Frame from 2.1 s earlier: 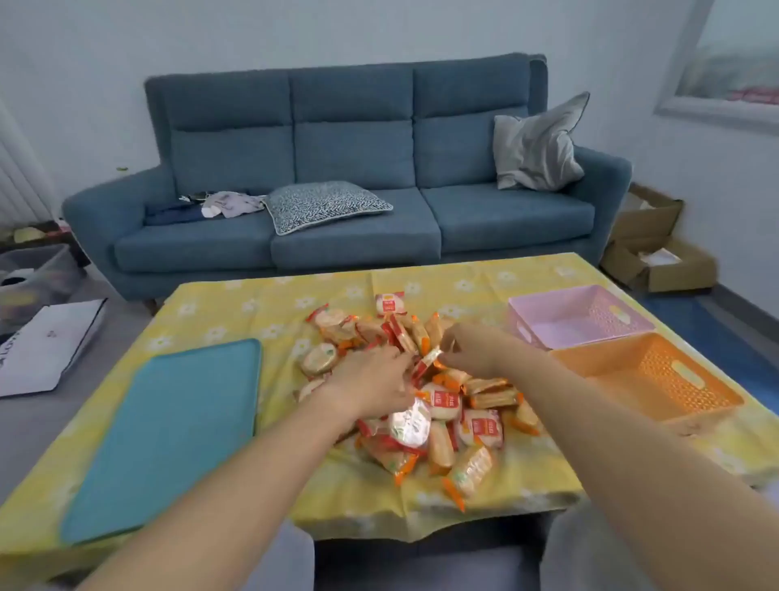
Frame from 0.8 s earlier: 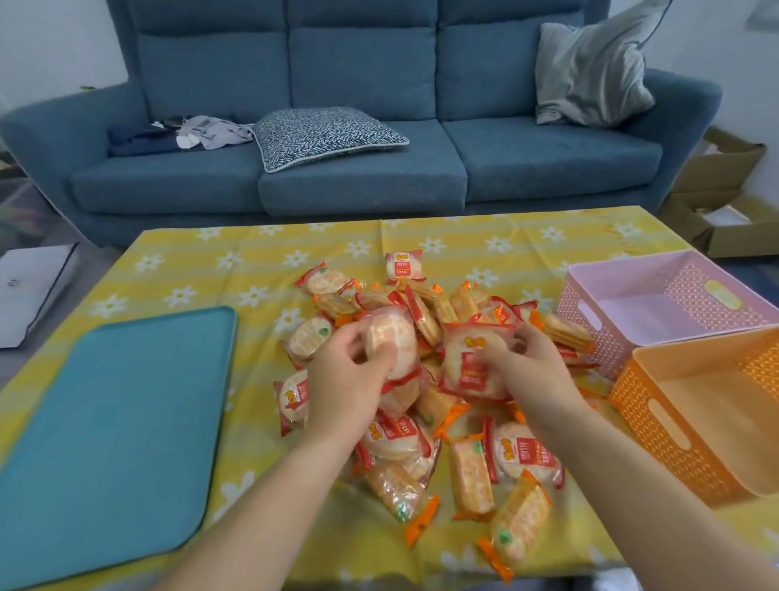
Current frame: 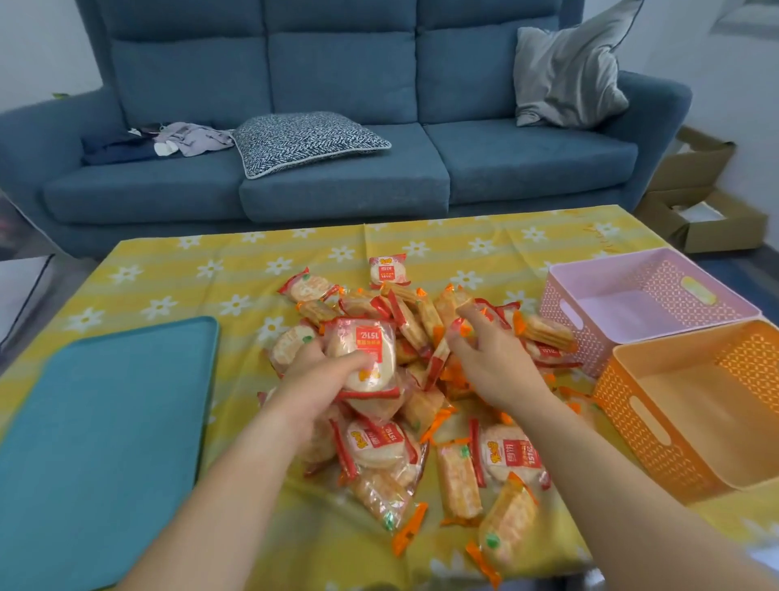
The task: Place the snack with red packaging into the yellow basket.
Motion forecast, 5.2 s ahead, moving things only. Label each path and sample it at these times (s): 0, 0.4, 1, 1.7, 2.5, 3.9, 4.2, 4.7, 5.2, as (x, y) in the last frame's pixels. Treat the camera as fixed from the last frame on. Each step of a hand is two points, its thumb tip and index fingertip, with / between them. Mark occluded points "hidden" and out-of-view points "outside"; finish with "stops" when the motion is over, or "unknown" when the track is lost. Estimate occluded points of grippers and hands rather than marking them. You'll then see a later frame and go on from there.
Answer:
red-wrapped round rice cracker: (364, 355) (338, 374) (354, 422) (296, 408) (278, 355) (683, 392) (647, 396) (661, 343) (594, 322)
red-wrapped round rice cracker: (446, 350) (433, 332) (392, 350) (351, 367) (353, 383) (752, 392) (705, 388) (756, 380) (762, 382)
left hand: (375, 359)/(365, 347) (353, 371)/(344, 369) (366, 430)/(365, 421) (308, 417)/(270, 379) (292, 353)/(292, 355) (683, 394)/(665, 361) (625, 396)/(625, 365) (656, 343)/(628, 340) (593, 323)/(561, 297)
right hand: (451, 330)/(454, 312) (448, 318)/(461, 295) (371, 385)/(396, 366) (347, 380)/(369, 318) (359, 405)/(354, 323) outside/(758, 341) (716, 429)/(736, 425) (776, 362)/outside (617, 373)/(640, 399)

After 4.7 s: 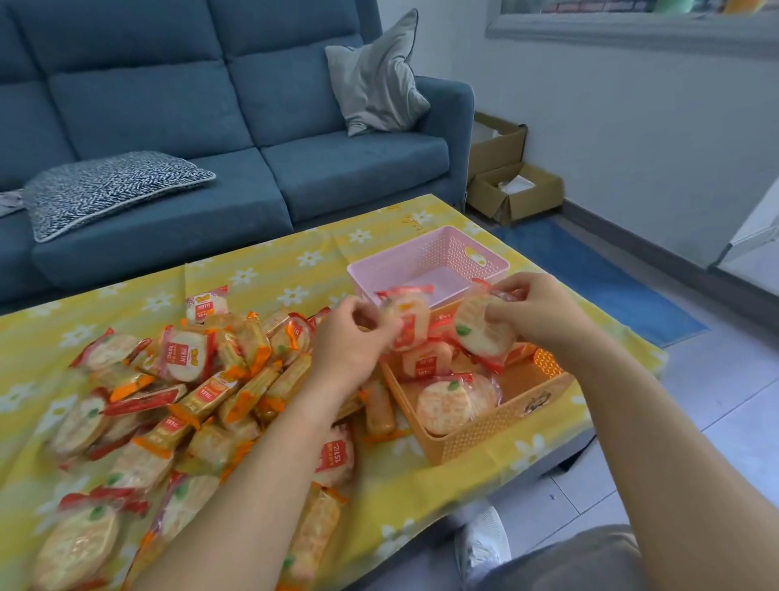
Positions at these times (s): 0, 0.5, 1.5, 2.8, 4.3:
red-wrapped round rice cracker: (407, 317) (348, 314) (417, 326) (419, 353) (431, 361)
left hand: (403, 318)/(381, 322) (346, 315)/(315, 299) (429, 327)/(406, 308) (435, 365)/(428, 336) (443, 361)/(429, 335)
right hand: (485, 309)/(487, 289) (392, 353)/(407, 371) (486, 328)/(469, 325) (452, 400)/(460, 370) (471, 325)/(462, 315)

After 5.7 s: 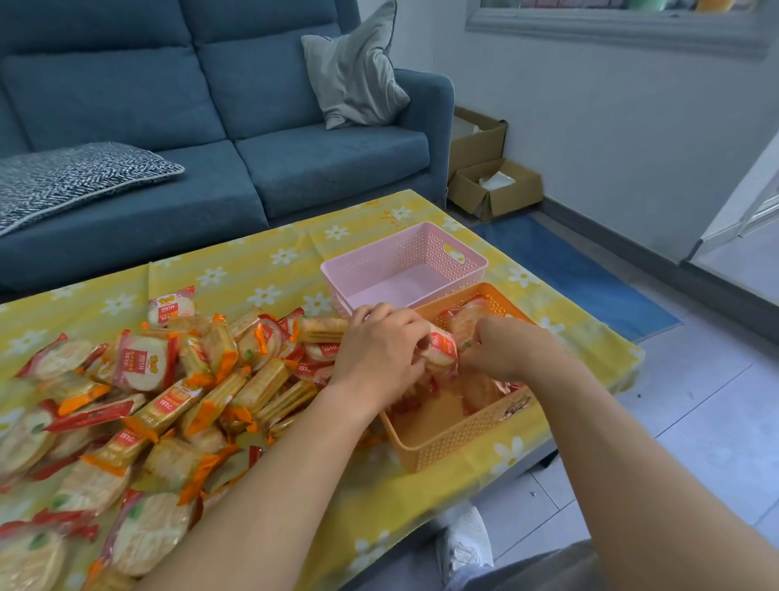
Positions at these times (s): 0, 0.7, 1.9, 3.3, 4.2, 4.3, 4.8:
red-wrapped round rice cracker: hidden hidden hidden hidden (279, 317) (285, 309) (279, 350)
left hand: (424, 353)/(422, 344) (451, 376)/(444, 327) (450, 369)/(457, 333) (313, 332)/(331, 328) (241, 310)/(256, 320) (182, 313)/(204, 306) (154, 356)/(130, 347)
right hand: (470, 355)/(488, 362) (457, 344)/(441, 329) (497, 374)/(473, 351) (438, 302)/(438, 284) (272, 326)/(299, 289) (287, 321)/(297, 323) (285, 337)/(330, 335)

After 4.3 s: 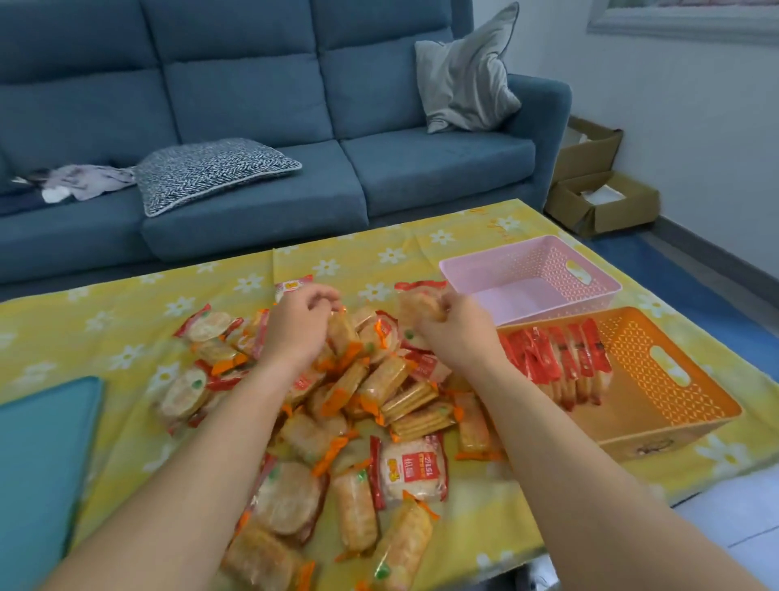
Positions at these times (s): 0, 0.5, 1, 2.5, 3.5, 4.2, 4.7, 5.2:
red-wrapped round rice cracker: (420, 311) (394, 347) (387, 356) (655, 359) hidden hidden hidden hidden
red-wrapped round rice cracker: (280, 338) (276, 331) (374, 308) (596, 353) hidden hidden hidden hidden
left hand: (325, 302)/(344, 298) (290, 336)/(270, 325) (383, 298)/(364, 309) (643, 367)/(590, 323) (601, 390)/(597, 386) (651, 328)/(647, 311) (640, 380)/(616, 361) (627, 319)/(615, 330)
right hand: (421, 322)/(430, 326) (404, 336)/(442, 340) (388, 351)/(397, 342) (633, 389)/(643, 328) (651, 391)/(650, 380) (735, 301)/(704, 318) (637, 341)/(641, 335) (698, 304)/(678, 326)

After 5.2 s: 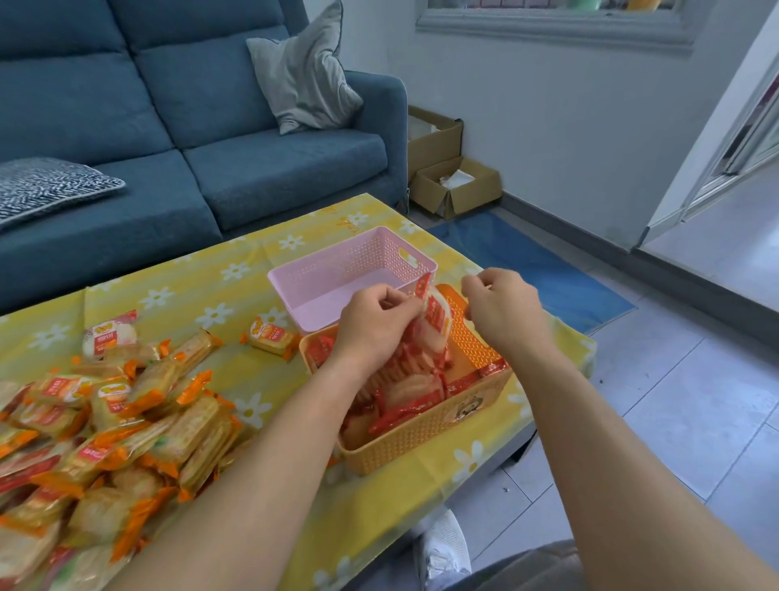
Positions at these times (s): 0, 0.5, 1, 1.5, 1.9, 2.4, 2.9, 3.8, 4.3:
left hand: (421, 300)/(415, 312) (429, 345)/(427, 340) (430, 328)/(422, 316) (435, 278)/(417, 274) (439, 321)/(450, 316) (427, 395)/(419, 390) (343, 360)/(341, 358) (317, 367)/(335, 369) (333, 382)/(351, 386)
right hand: (471, 275)/(468, 296) (440, 321)/(450, 320) (480, 300)/(456, 296) (437, 311)/(433, 293) (463, 304)/(477, 296) (473, 323)/(464, 328) (465, 346)/(430, 343) (422, 326)/(415, 330) (398, 350)/(394, 358)

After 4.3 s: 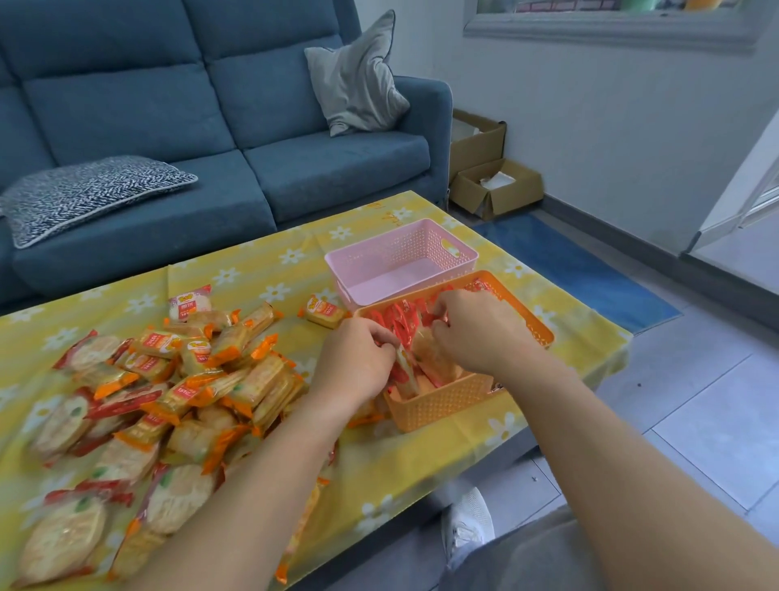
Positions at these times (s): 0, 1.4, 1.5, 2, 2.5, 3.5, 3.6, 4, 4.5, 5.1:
red-wrapped round rice cracker: (313, 439) (313, 439) (313, 439) (318, 428) (314, 399) (169, 460) (162, 459) (162, 458) (195, 400) (471, 330)
red-wrapped round rice cracker: (178, 497) (143, 502) (144, 501) (154, 494) (120, 473) outside outside (23, 433) outside (436, 346)
left hand: (385, 343)/(401, 347) outside/(212, 516) outside/(205, 508) (197, 499)/(154, 455) (166, 494)/(108, 418) (3, 480)/outside (1, 433)/outside (63, 417)/(42, 419) (35, 387)/(32, 385) (465, 352)/(417, 317)
right hand: (443, 319)/(438, 326) (284, 547)/(284, 465) (270, 545)/(283, 463) (251, 518)/(292, 407) (275, 420)/(277, 385) (102, 474)/(139, 436) (90, 469)/(127, 433) (93, 459)/(105, 458) (134, 410)/(147, 396) (473, 313)/(466, 303)

